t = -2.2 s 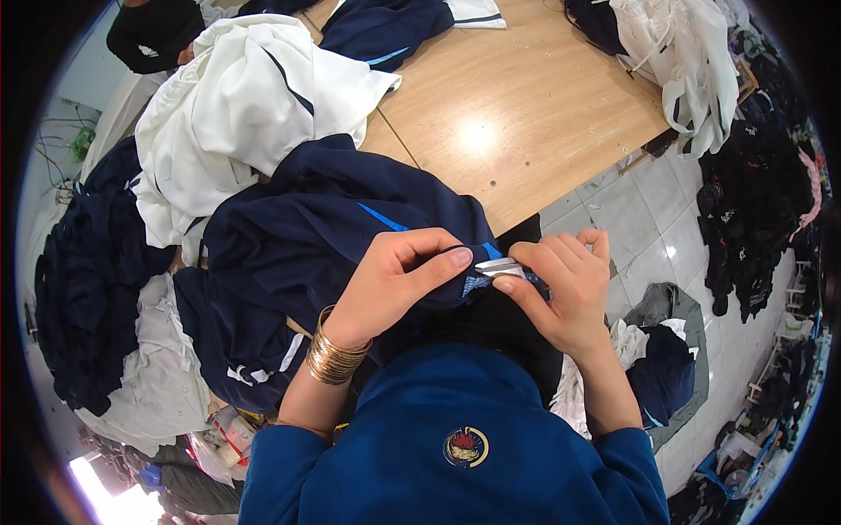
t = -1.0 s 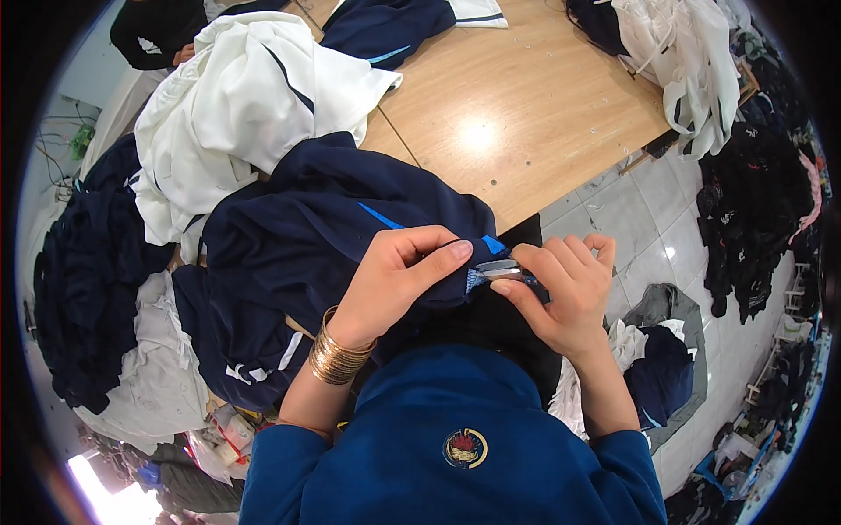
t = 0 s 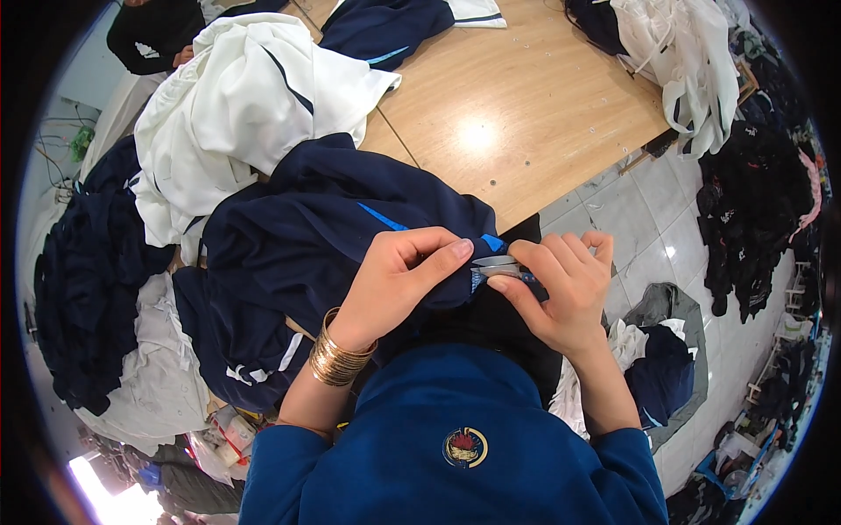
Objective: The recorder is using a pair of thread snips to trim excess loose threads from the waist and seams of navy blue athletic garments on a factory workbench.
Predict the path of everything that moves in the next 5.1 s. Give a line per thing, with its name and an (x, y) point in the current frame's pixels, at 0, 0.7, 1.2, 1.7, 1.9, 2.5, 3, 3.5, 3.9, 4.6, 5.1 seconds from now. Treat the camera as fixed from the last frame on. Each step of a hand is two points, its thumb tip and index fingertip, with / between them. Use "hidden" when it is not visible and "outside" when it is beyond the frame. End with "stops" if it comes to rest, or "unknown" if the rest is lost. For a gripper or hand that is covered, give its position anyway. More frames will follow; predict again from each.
blue-handled thread snips: (507, 268) (519, 260) (517, 312) (525, 268) (512, 273) (501, 273) (528, 265) (514, 268) (512, 265) (517, 260) (507, 267)
right hand: (495, 279)/(519, 258) (504, 272)/(530, 252) (490, 268)/(496, 254) (499, 273)/(526, 241) (488, 294)/(517, 255) (489, 289)/(516, 263) (502, 280)/(527, 255) (493, 284)/(520, 254) (488, 281)/(516, 255) (495, 269)/(522, 255) (494, 277)/(523, 257)

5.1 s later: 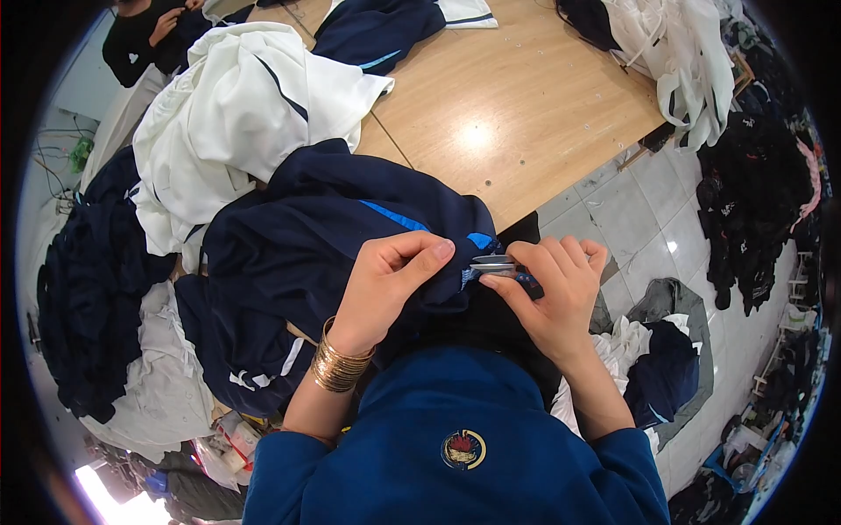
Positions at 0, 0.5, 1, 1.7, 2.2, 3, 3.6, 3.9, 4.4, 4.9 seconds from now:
navy garment with bright blue stripe: (336, 231) (335, 231) (336, 230) (336, 230) (338, 230) (335, 230) (334, 231) (333, 233) (327, 234) (318, 237)
blue-handled thread snips: (502, 266) (517, 261) (523, 263) (502, 268) (534, 295) (601, 248) (591, 263) (541, 293) (518, 250) (546, 279)
left hand: (448, 246)/(456, 251) (448, 246)/(456, 251) (443, 242)/(454, 249) (448, 248)/(456, 252) (455, 253)/(465, 258) (441, 245)/(454, 254) (445, 250)/(456, 256) (444, 253)/(455, 257) (415, 241)/(434, 249) (419, 253)/(435, 256)
right hand: (490, 277)/(518, 256) (489, 276)/(511, 255) (497, 277)/(520, 256) (487, 278)/(511, 257) (489, 271)/(495, 258) (555, 225)/(563, 209) (554, 237)/(547, 246) (498, 284)/(496, 256) (477, 265)/(477, 251) (489, 265)/(494, 240)

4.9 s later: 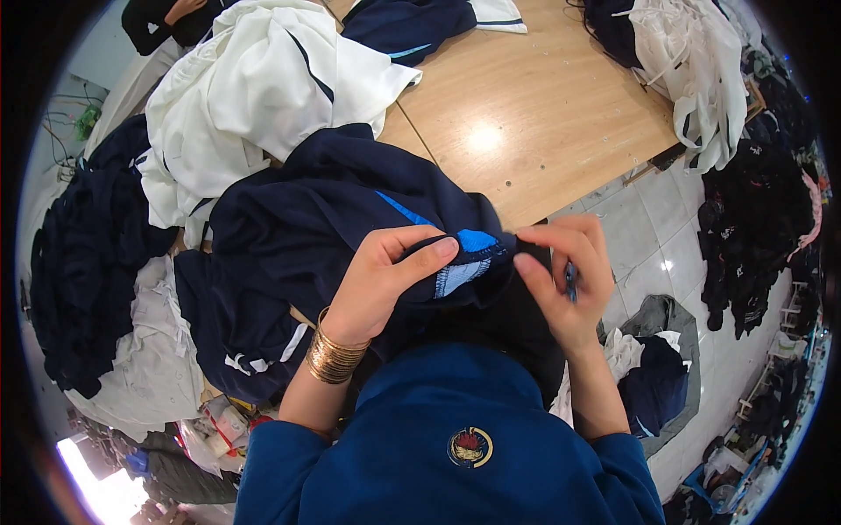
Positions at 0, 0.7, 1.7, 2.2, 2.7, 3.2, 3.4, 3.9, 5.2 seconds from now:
blue-handled thread snips: (570, 280) (534, 268) (512, 270) (562, 249) (543, 262) (533, 268) (530, 272) (528, 271) (523, 266)
left hand: (451, 243)/(464, 248) (456, 245)/(471, 248) (462, 245)/(476, 251) (455, 254)/(467, 252) (441, 243)/(464, 245) (452, 258)/(468, 252) (457, 258)/(470, 254) (463, 262)/(476, 256) (450, 250)/(472, 250)
right hand: (516, 262)/(525, 237) (504, 278)/(529, 251) (498, 280)/(526, 260) (528, 262)/(545, 238) (517, 276)/(537, 246) (509, 283)/(532, 256) (509, 281)/(536, 261) stops

